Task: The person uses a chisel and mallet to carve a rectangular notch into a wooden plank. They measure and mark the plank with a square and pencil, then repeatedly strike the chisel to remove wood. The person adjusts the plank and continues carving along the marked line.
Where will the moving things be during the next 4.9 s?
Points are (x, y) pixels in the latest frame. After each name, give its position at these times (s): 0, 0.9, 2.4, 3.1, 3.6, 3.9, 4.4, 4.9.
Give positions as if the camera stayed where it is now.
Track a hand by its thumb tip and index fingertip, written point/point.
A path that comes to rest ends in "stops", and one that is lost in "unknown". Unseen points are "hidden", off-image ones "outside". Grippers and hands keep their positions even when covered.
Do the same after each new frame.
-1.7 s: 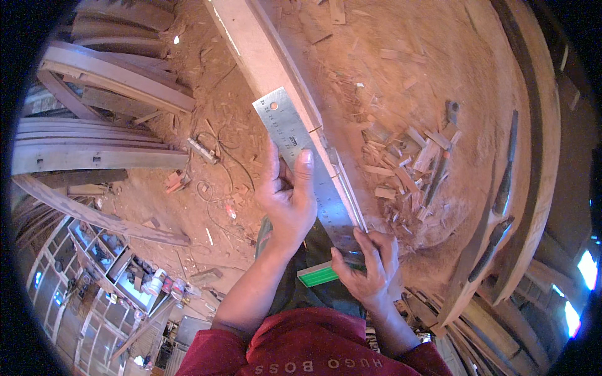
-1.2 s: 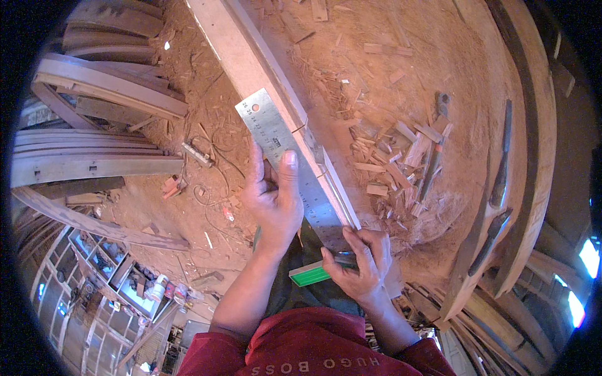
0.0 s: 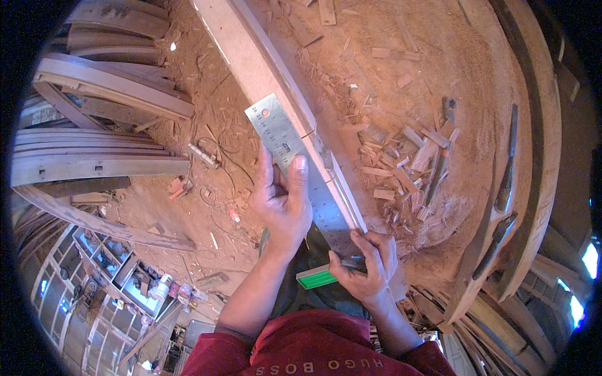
black marking pen: (374, 256) (415, 234) (381, 220) (357, 189) (394, 174) (392, 178) (365, 191) (350, 193)

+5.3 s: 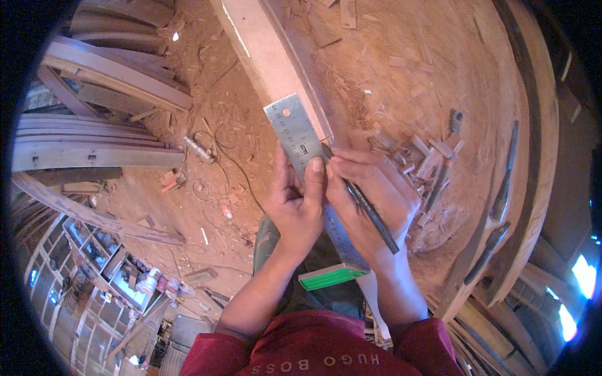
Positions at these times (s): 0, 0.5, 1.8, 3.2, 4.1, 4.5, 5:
steel try square with green handle: (327, 193) (329, 191) (381, 279) (235, 292) (225, 289) (217, 283) (224, 288)
black marking pen: (362, 199) (377, 236) (397, 315) (225, 292) (215, 289) (208, 284) (215, 289)
long curved wooden plank: (321, 137) (321, 137) (321, 137) (313, 152) (323, 142) (288, 144) (297, 123)
left hand: (317, 165)/(285, 134) (314, 163)/(281, 135) (391, 288)/(385, 275) (272, 105)/(314, 102) (246, 69)/(330, 81) (209, 88)/(300, 109) (240, 70)/(296, 69)
right hand: (337, 180)/(344, 170) (350, 213)/(357, 203) (375, 319)/(417, 300) (230, 286)/(231, 285) (217, 282)/(214, 284) (211, 277)/(209, 280) (216, 283)/(217, 284)

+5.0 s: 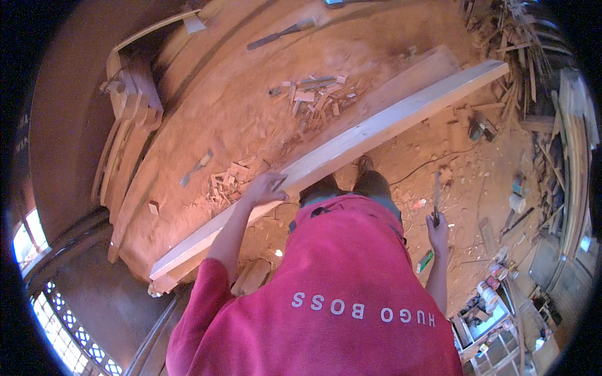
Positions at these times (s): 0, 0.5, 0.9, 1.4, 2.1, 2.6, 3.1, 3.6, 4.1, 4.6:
steel try square with green handle: (435, 211) (427, 204) (427, 210) (433, 203) (450, 178) (376, 83) (294, 115) (317, 154) (315, 151) (324, 149)
black marking pen: (435, 219) (427, 210) (425, 217) (433, 209) (451, 187) (385, 85) (402, 110) (315, 195) (279, 182) (273, 184)
long curved wooden plank: (315, 166) (316, 159) (333, 156) (327, 146) (348, 145) stops
left hand: (285, 201)/(283, 176) (276, 202)/(271, 177) (292, 199)/(286, 177) (273, 198)/(263, 174) (310, 101)/(308, 95) (358, 102)/(353, 95) (290, 101)/(289, 90) (334, 135)/(334, 125) (339, 127)/(341, 119) (345, 132)/(350, 118)
right hand: (428, 217)/(433, 217) (420, 209)/(425, 210) (419, 215)/(424, 217) (424, 207)/(431, 207) (440, 184)/(449, 180) (385, 97)/(387, 76) (394, 111)/(393, 108) (307, 194)/(314, 185) (274, 193)/(290, 171) (271, 192)/(283, 172)

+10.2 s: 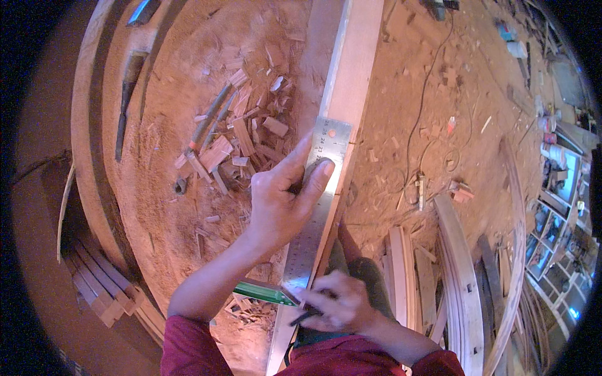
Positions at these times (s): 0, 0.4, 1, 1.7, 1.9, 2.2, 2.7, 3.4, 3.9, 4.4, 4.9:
steel try square with green handle: (315, 212) (313, 218) (312, 217) (312, 217) (312, 216) (312, 217) (313, 215) (214, 264) (178, 282) stops
black marking pen: (307, 315) (431, 220) (380, 203) (368, 224) (374, 210) (369, 229) (373, 244) (402, 254) (299, 322) (175, 252) (174, 255)
left hand: (324, 168)/(309, 134) (326, 165)/(314, 126) (328, 166)/(314, 128) (329, 166)/(315, 127) (329, 166)/(315, 127) (326, 167)/(313, 129) (328, 166)/(315, 127) (208, 233)/(203, 214) (294, 311)/(286, 293) (189, 251)/(180, 242) (172, 155)/(150, 149)
right hand: (305, 311)/(300, 287) (404, 202)/(402, 191) (363, 188)/(371, 175) (358, 201)/(364, 192) (358, 200)/(364, 192) (353, 217)/(360, 206) (351, 232)/(360, 224) (386, 255)/(384, 240) (328, 315)/(324, 280) (364, 298)/(359, 271) (381, 59)/(370, 46)

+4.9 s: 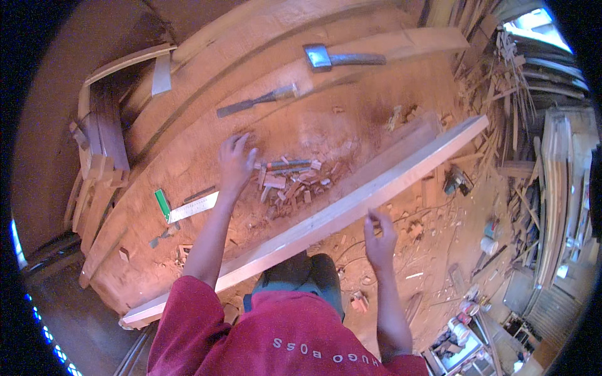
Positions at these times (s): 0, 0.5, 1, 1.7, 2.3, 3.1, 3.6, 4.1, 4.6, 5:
wide chisel with wooden handle: (259, 100) (264, 100) (198, 170) (220, 200) (289, 222) (341, 287) (341, 279) (344, 277) (348, 270) (347, 271)
metal-headed mallet with dark handle: (339, 58) (341, 57) (338, 103) (343, 332) (330, 345) (350, 364) (352, 358) (349, 355) (350, 356) (370, 361)
left hand: (254, 152)/(246, 134) (270, 110)/(272, 93) (150, 156)/(174, 143) (232, 196)/(228, 194) (304, 228)/(301, 219) (354, 302)/(353, 291) (354, 298)/(353, 286) (355, 295)/(357, 284) (361, 291)/(364, 277) (359, 289)/(361, 276)
right hand: (367, 220)/(370, 211) (353, 69)/(352, 53) (340, 123)/(349, 118) (325, 332)/(331, 333) (312, 341)/(319, 340) (344, 356)/(346, 356) (341, 349)/(348, 350) (339, 346)/(345, 347) (343, 351)/(349, 349) (368, 344)/(366, 344)

